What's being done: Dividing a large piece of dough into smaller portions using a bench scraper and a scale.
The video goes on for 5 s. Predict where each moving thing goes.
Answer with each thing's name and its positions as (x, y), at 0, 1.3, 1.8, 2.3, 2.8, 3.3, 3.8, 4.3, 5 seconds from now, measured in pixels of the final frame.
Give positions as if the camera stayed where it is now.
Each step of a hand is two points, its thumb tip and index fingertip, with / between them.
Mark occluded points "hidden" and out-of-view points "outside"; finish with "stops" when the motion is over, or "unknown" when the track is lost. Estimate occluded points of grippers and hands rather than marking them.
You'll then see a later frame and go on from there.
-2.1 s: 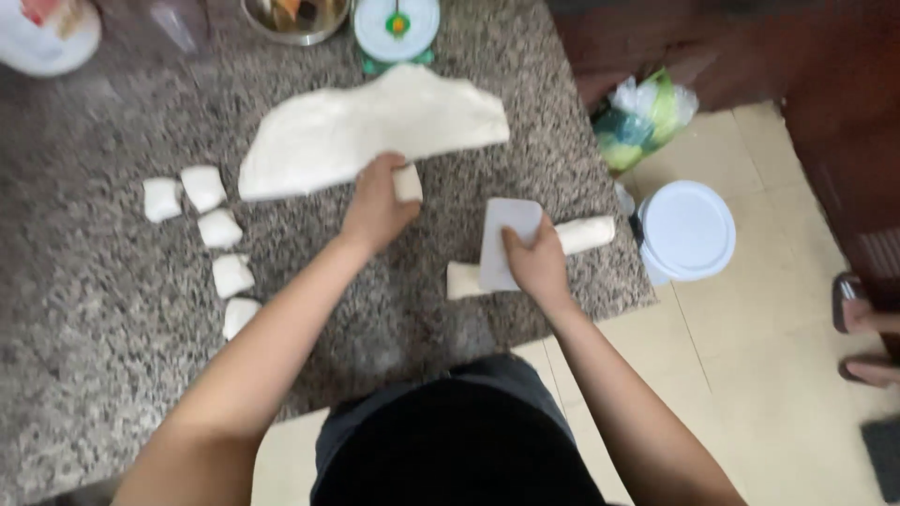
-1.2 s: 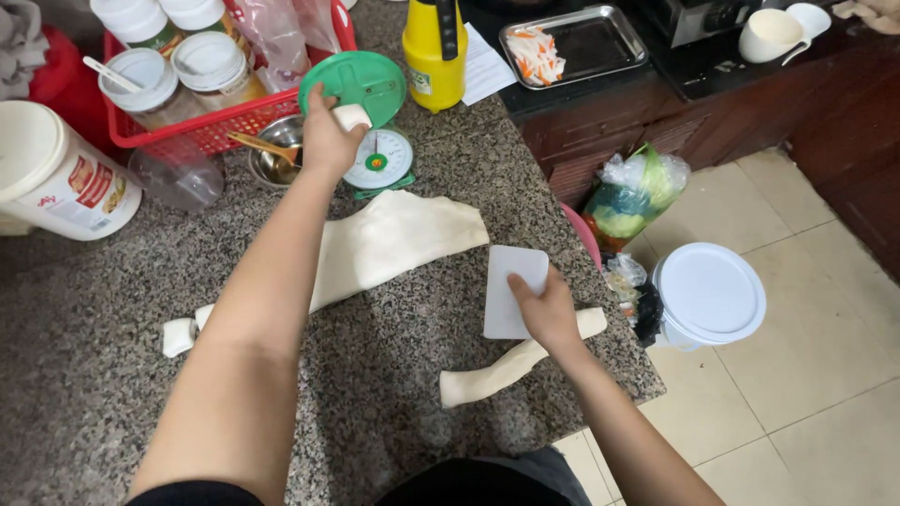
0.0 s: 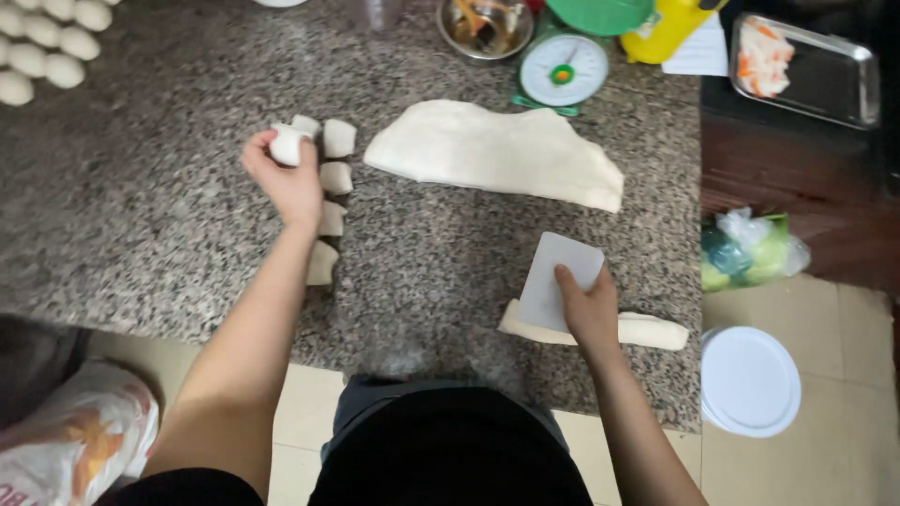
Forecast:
white plastic bench scraper: (558, 282) (554, 329) (569, 302) (589, 291) (598, 283) (600, 279) (600, 288) (579, 319) (545, 315)
long dough strip: (593, 329) (611, 320) (621, 326) stops
small dough piece: (287, 145) (294, 170) stops
small dough piece: hidden hidden (519, 269) outside (585, 7) (587, 10) (583, 12) (532, 290) (524, 330)
left hand: (309, 140)/(277, 135) (533, 341)/(540, 304) (516, 288)/(528, 246) (579, 24)/outside (578, 26)/outside (579, 30)/outside (565, 35)/outside (527, 306)/(544, 282) (518, 348)/(535, 317)
right hand: (554, 265)/(567, 267) (553, 322)/(578, 306) (571, 285)/(600, 279) (596, 283)/(617, 274) (605, 274)/(621, 266) (610, 270)/(623, 262) (611, 279)/(627, 274) (583, 304)/(600, 295) (552, 311)/(571, 294)

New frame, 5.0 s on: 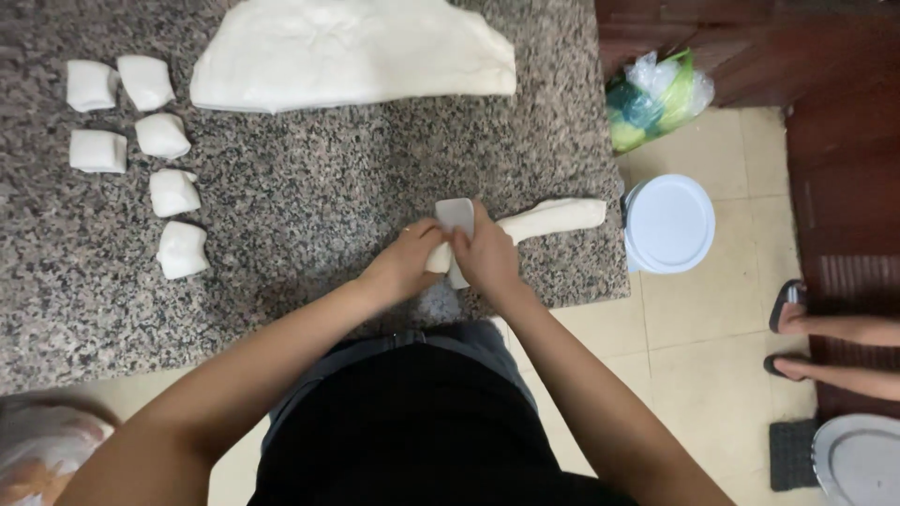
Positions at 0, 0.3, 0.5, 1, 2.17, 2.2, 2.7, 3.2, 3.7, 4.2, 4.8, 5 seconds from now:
white plastic bench scraper: (456, 236) (451, 242) (451, 240) (435, 232) (480, 189) (478, 184) (504, 199) (517, 192) (517, 190) (533, 213) (498, 232) (493, 217)
long dough strip: (526, 225) (526, 225) (526, 225) (526, 225) (555, 202) (556, 203) (658, 173) stops
small dough piece: (439, 257) (415, 259) (310, 221) (121, 204) (97, 190) stops
small dough piece: hidden hidden hidden hidden hidden hidden outside outside outside outside (464, 230) (468, 234)
left hand: (438, 277)/(447, 240) (418, 280)/(408, 248) (339, 237)/(309, 221) (127, 190)/(97, 199) (465, 244)/(462, 212) (465, 243)/(460, 213) (430, 26)/outside outside outside outside (462, 245)/(478, 223) (468, 252)/(481, 223)
right hand: (461, 231)/(477, 206) (446, 230)/(469, 208) (440, 230)/(467, 207) (425, 221)/(447, 208) (482, 202)/(491, 181) (481, 196)/(490, 177) (503, 186)/(526, 174) (524, 179)/(532, 172) (523, 177)/(531, 172) (533, 198)/(550, 195) (501, 226)/(518, 212) (491, 230)/(508, 207)

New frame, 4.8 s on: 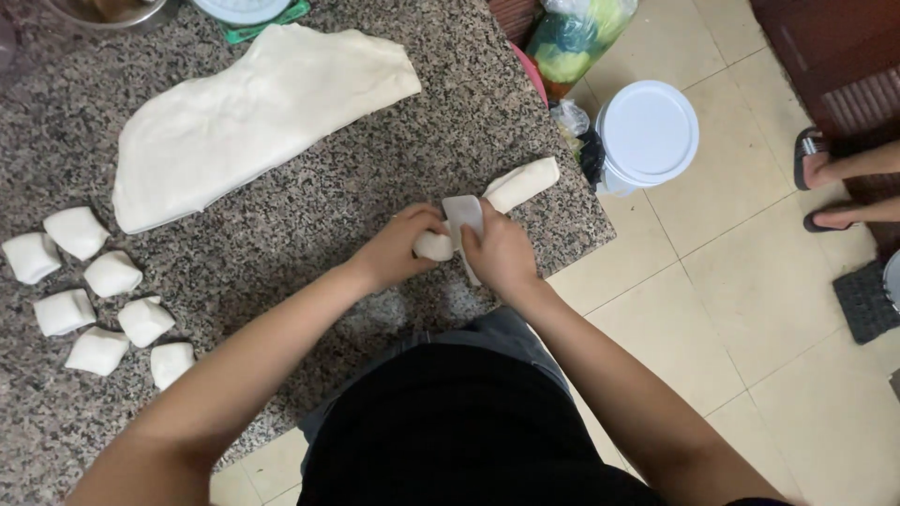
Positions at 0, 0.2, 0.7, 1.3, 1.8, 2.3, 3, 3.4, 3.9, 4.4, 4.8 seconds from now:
white plastic bench scraper: (465, 235) (457, 222) (453, 211) (470, 184) (470, 184) (469, 179) (461, 187) (424, 229) (376, 273) (365, 264) (353, 252)
small dough piece: (433, 246) (439, 247) (340, 92) outside outside outside (307, 34) (346, 262) (352, 272) (352, 274) (323, 296)
left hand: (435, 262)/(443, 234) (444, 265)/(446, 233) (348, 115)/(339, 73) outside outside outside (334, 52)/(312, 11) (363, 274)/(342, 247) (362, 284)/(344, 258) (366, 283)/(352, 261) (343, 301)/(327, 283)
right hand: (465, 229)/(478, 207) (458, 235)/(468, 205) (450, 197)/(470, 179) (470, 170)/(483, 158) (470, 170)/(480, 159) (468, 165)/(483, 154) (453, 171)/(469, 167) (410, 221)/(432, 206) (370, 267)/(376, 237) (367, 267)/(369, 243) (343, 244)/(349, 213)

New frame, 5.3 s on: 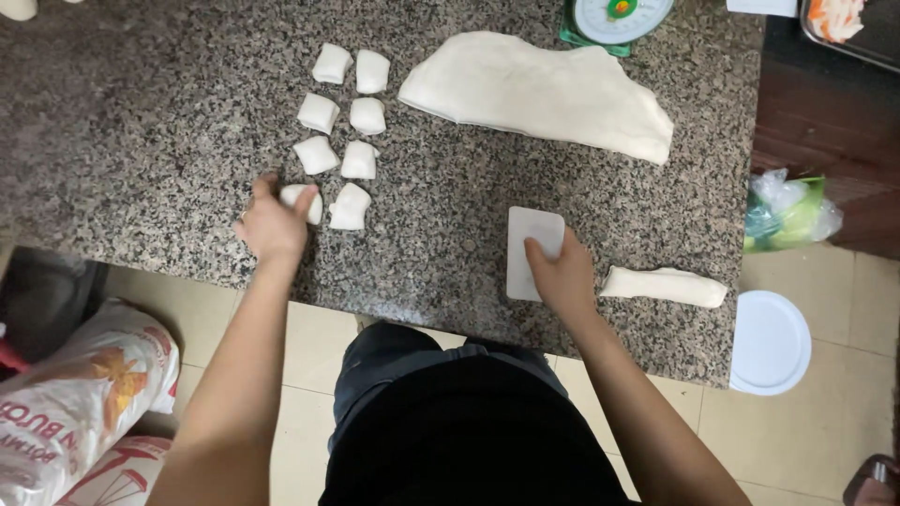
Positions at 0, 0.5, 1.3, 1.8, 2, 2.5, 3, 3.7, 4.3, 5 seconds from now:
white plastic bench scraper: (533, 253) (680, 281) (655, 298) (656, 245) (656, 247) (655, 257) (661, 266) (656, 260) (685, 305) (665, 258)
long dough strip: (664, 285) (664, 285) (668, 285) (706, 298) stops
small dough piece: hidden hidden hidden (591, 273) (523, 251) (704, 16) outside outside (620, 276) (621, 293)
left hand: (316, 188)/(275, 180) (455, 243)/(463, 226) (622, 302)/(632, 270) (596, 287)/(599, 262) (526, 268)/(524, 242) (705, 40)/outside outside outside (639, 285)/(650, 274) (644, 310)/(648, 283)
right hand: (527, 241)/(546, 230) (682, 270)/(708, 265) (659, 291)/(679, 275) (655, 252)/(658, 250) (651, 259)/(670, 244) (652, 273)/(668, 264) (657, 280)/(674, 266) (653, 274)/(666, 266) (693, 302)/(706, 296) (664, 270)/(664, 272)

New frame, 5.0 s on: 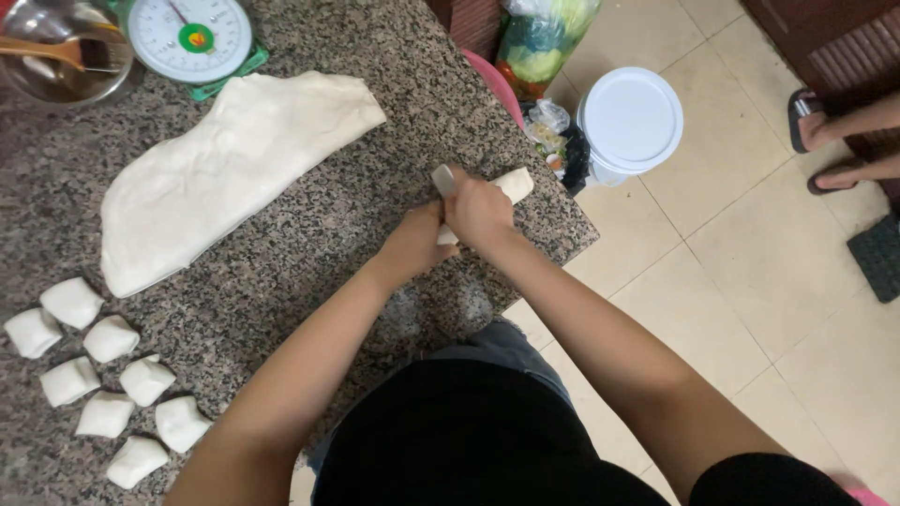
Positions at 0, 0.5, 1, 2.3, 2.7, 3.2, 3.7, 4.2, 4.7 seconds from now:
white plastic bench scraper: (444, 184) (444, 182) (435, 178) (436, 192) (438, 192) (464, 216) (582, 228) (556, 241) (398, 247)
long dough strip: (509, 187) (509, 187) (509, 187) (509, 187) (509, 187) (509, 187) (496, 175) (438, 221) (389, 248)
small dough piece: (447, 236) outside outside (161, 454) (147, 493) (165, 492) stops
left hand: (459, 249)/(449, 219) (156, 18)/outside outside (136, 447)/(135, 447) (135, 487)/outside (188, 426)/(115, 458) (494, 200)/(470, 150) (438, 242)/(419, 214) (405, 267)/(373, 234)
right hand: (450, 197)/(458, 192) (452, 198)/(459, 178) (445, 195)/(448, 168) (428, 190)/(444, 173) (430, 190)/(442, 170) (452, 211)/(473, 181) (581, 216)/(602, 197) (548, 232)/(566, 215) (399, 242)/(386, 210)

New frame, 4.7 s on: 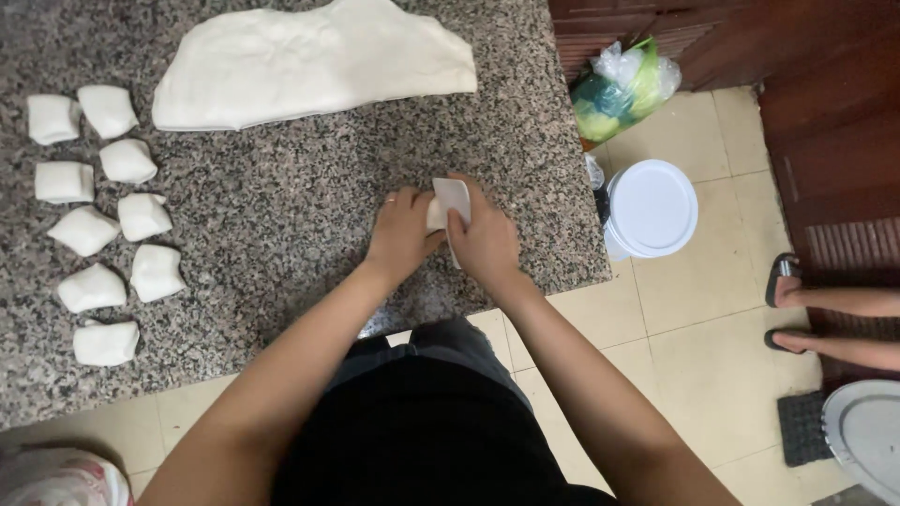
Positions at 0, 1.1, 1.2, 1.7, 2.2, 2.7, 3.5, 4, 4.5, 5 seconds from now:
white plastic bench scraper: (453, 214) (490, 218) (498, 216) (500, 222) (490, 210) (489, 224) (366, 257) (441, 253) (527, 224) (499, 210)
long dough strip: (437, 214) (461, 221) (461, 221) (461, 221) (461, 221) (461, 221) (461, 221) (461, 221) (461, 221) (485, 204)
small dough piece: hidden outside outside outside outside outside outside outside (5, 140) (5, 140)
left hand: (442, 238)/(427, 196) outside outside outside outside outside outside (37, 166)/outside (446, 235)/(445, 191) (480, 227)/(475, 192)
right hand: (457, 209)/(457, 177) (492, 210)/(502, 173) (500, 208)/(513, 173) (502, 212)/(517, 191) (493, 199)/(505, 166) (492, 214)/(509, 190) (344, 251)/(375, 217) (428, 242)/(451, 226) (523, 212)/(548, 198) (497, 208)/(512, 188)

